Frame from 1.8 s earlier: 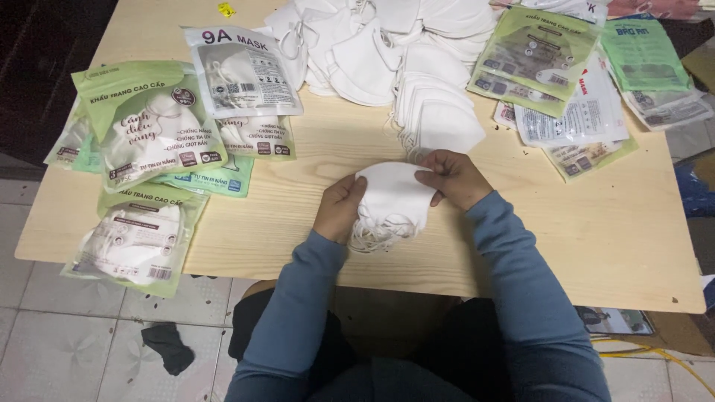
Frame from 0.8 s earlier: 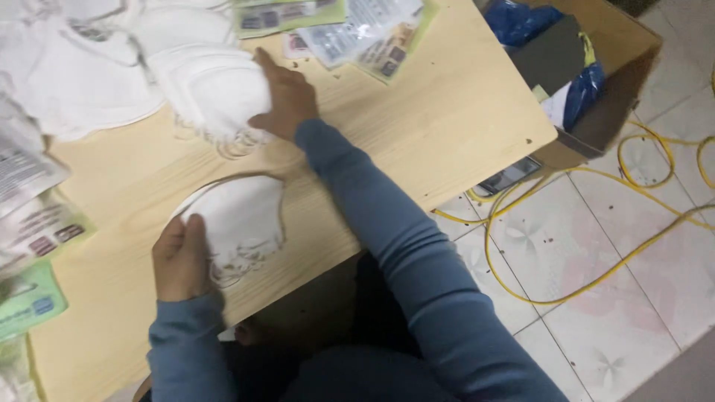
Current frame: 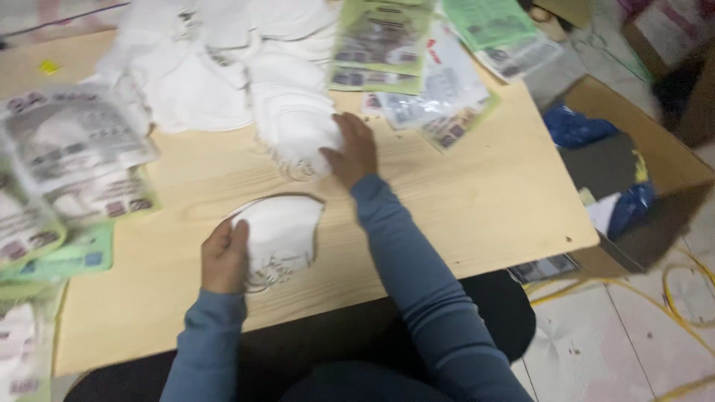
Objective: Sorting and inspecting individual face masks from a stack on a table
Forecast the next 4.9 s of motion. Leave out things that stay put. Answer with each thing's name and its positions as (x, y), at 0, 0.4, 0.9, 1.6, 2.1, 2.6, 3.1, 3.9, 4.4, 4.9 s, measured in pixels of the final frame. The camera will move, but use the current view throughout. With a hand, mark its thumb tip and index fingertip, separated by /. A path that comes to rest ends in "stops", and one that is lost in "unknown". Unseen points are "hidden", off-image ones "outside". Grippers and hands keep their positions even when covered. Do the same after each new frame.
stack of white face masks: (277, 238) (325, 231) (365, 233) (368, 236) (368, 236) (358, 240) (370, 236) stops
white folded face mask: (279, 229) (330, 221) hidden hidden hidden hidden hidden hidden hidden hidden
white folded face mask: (307, 137) (381, 143) (366, 224) (365, 229) (367, 228) hidden hidden hidden hidden hidden
white folded face mask: hidden hidden (418, 148) (421, 148) (422, 155) (404, 209) (378, 222) (377, 223) (381, 227) (382, 233)
white folded face mask: hidden hidden hidden hidden hidden (415, 136) (415, 136) (415, 136) (415, 136) (427, 144)
left hand: (242, 226)/(246, 217) (298, 207)/(304, 198) (334, 201)/(342, 191) (345, 205)/(350, 192) (344, 206)/(349, 194) (339, 204)/(348, 195) (340, 201)/(350, 196) (339, 202)/(349, 198) (351, 212)/(352, 198) (356, 219)/(363, 208)
right hand: (322, 152)/(333, 116) (411, 133)/(418, 131) (400, 197)/(408, 191) (430, 163)/(453, 141) (453, 152)/(460, 145) (429, 182)/(437, 173) (405, 197)/(410, 190) (406, 198)/(408, 192) (418, 153)/(454, 119) (457, 133)/(468, 131)

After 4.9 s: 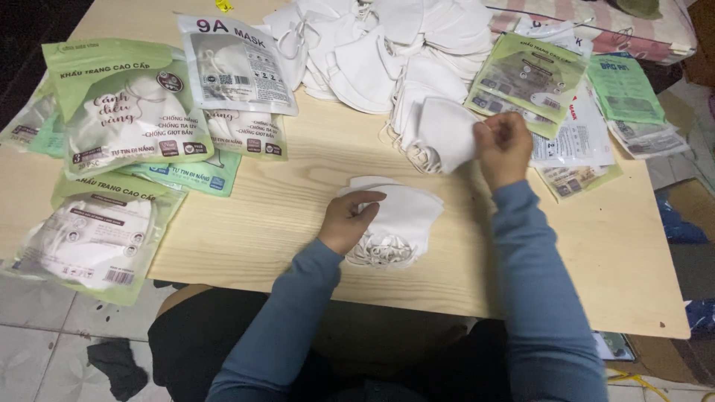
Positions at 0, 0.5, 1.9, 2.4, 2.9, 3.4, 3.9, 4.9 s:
stack of white face masks: (393, 223) (382, 225) (395, 221) (394, 205) (423, 140) (420, 145) (420, 145) hidden
white folded face mask: (449, 133) (415, 211) (327, 165) (303, 173) (355, 200) (385, 222) (385, 221) hidden
white folded face mask: hidden hidden hidden hidden hidden (435, 133) (437, 139) (387, 217)
left hand: (376, 203)/(383, 193) (370, 186)/(381, 188) (278, 162)/(283, 155) (251, 165)/(259, 160) (319, 177)/(327, 169) (364, 194)/(368, 186) stops
right hand: (477, 125)/(487, 124) (443, 193)/(447, 190) (424, 195)/(434, 176) (400, 201)/(419, 165) (434, 145)/(460, 108) (434, 146)/(459, 113) (452, 132)/(459, 126) (435, 142)/(466, 112)

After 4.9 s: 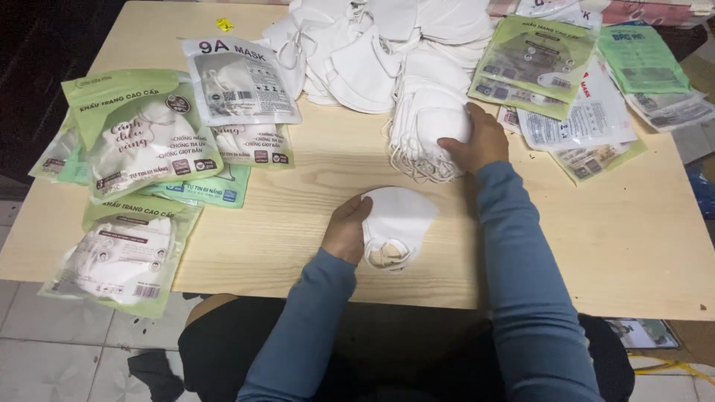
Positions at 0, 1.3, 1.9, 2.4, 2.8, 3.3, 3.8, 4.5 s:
white folded face mask: (398, 219) (383, 216) hidden hidden hidden hidden hidden hidden
white folded face mask: (442, 131) (424, 174) (379, 207) (401, 217) (392, 211) hidden hidden hidden
white folded face mask: hidden hidden (449, 135) (449, 135) (448, 135) (384, 196) (390, 206) (396, 216)
left hand: (373, 196)/(372, 192) (363, 192)/(367, 182) (355, 193)/(361, 182) (373, 192)/(376, 185) (367, 194)/(369, 185) (348, 190)/(354, 181) (362, 193)/(366, 184) (367, 198)/(372, 187)
right hand: (440, 139)/(470, 105) (425, 173)/(433, 152) (386, 210)/(389, 183) (444, 148)/(483, 106) (454, 141)/(472, 131) (394, 192)/(399, 175) (440, 144)/(450, 135) (446, 149)/(480, 113)

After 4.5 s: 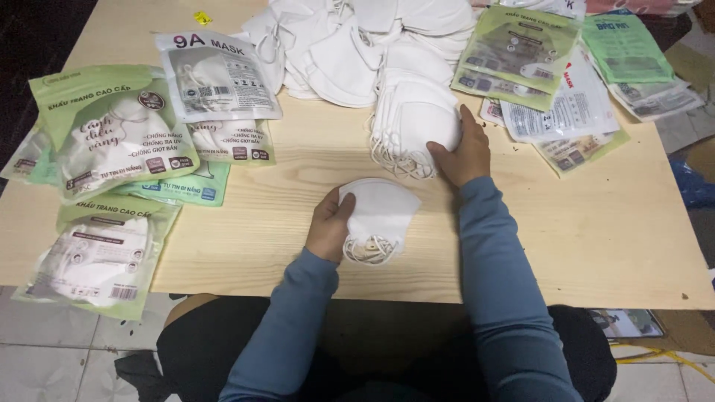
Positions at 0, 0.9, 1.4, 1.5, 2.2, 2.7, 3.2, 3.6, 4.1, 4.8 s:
white folded face mask: (429, 125) (372, 197) (376, 199) (375, 199) (375, 203) (378, 206) hidden hidden hidden hidden
white folded face mask: hidden (426, 128) (426, 128) (426, 128) (426, 128) (426, 133) (384, 184) (367, 199) (365, 200) (375, 205)
left hand: (351, 193)/(356, 182) (333, 182)/(341, 169) (331, 181)/(340, 169) (330, 181)/(341, 168) (348, 195)/(345, 171) (353, 200)/(364, 194) (334, 186)/(350, 181) (335, 184)/(352, 184) (333, 180)/(351, 184) (352, 196)/(348, 177)
right hand: (431, 143)/(464, 105) (393, 171)/(396, 168) (395, 176)/(398, 173) (395, 176)/(398, 172) (424, 148)/(458, 110) (430, 146)/(456, 119) (406, 160)/(404, 153) (399, 169)/(392, 166) (390, 173)/(384, 177) (432, 131)/(456, 102)

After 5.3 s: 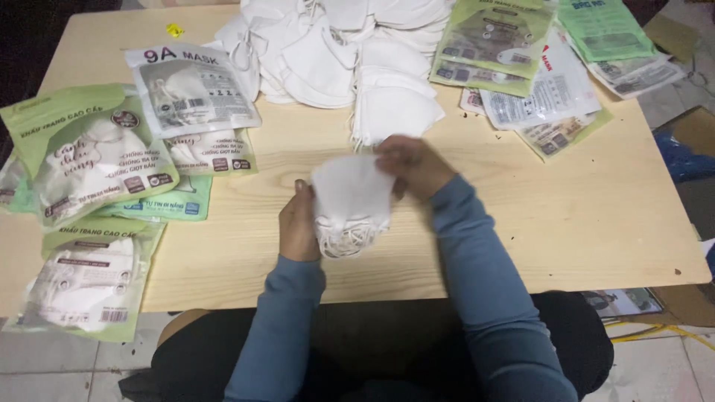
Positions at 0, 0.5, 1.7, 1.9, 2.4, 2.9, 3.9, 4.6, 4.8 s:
white folded face mask: (352, 190) (368, 215) hidden hidden hidden hidden hidden hidden hidden
white folded face mask: (404, 114) (404, 114) (383, 218) (373, 217) hidden hidden hidden hidden hidden
white folded face mask: hidden hidden (405, 126) (406, 126) (383, 204) (371, 214) (372, 218) hidden hidden
white folded face mask: hidden hidden hidden hidden (395, 129) (395, 129) (390, 127) (357, 205) (358, 208)
left hand: (307, 181)/(324, 180) (342, 194)/(345, 190) (345, 199)/(353, 190) (340, 195)/(341, 190) (328, 188)/(338, 182) (339, 193)/(349, 187) (339, 194)/(348, 194) (320, 189)/(336, 188) (325, 192)/(337, 187)
right hand: (382, 163)/(379, 153) (401, 125)/(425, 88) (420, 144)/(436, 116) (430, 123)/(440, 116) (401, 196)/(408, 190) (393, 180)/(399, 179) (419, 116)/(421, 110) (372, 180)/(375, 175) (378, 161)/(380, 161)

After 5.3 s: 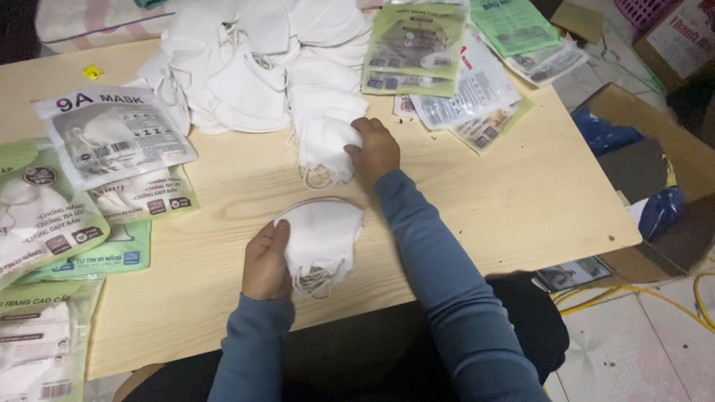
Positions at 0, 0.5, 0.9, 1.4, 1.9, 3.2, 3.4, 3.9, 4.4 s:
white folded face mask: (332, 146) (333, 139) (303, 217) (301, 222) (312, 228) hidden hidden hidden hidden
white folded face mask: hidden hidden (326, 135) (326, 135) (330, 137) (317, 228) (318, 228) hidden hidden
white folded face mask: hidden hidden hidden hidden hidden (341, 151) (339, 148) (313, 221) (318, 225)
left hand: (285, 217)/(296, 210) (279, 218)/(292, 211) (266, 215)/(278, 207) (269, 215)/(278, 201) (284, 215)/(294, 204) (287, 217)/(295, 207) (288, 219)/(295, 208) (269, 217)/(281, 206) (281, 218)/(290, 207)
right hand: (349, 145)/(354, 122) (353, 124)/(359, 116) (315, 192)/(320, 185) (336, 151)/(341, 141) (350, 147)/(360, 119) (359, 150)/(367, 135) (359, 139)/(365, 131) (324, 205)/(315, 180) (342, 161)/(342, 151)

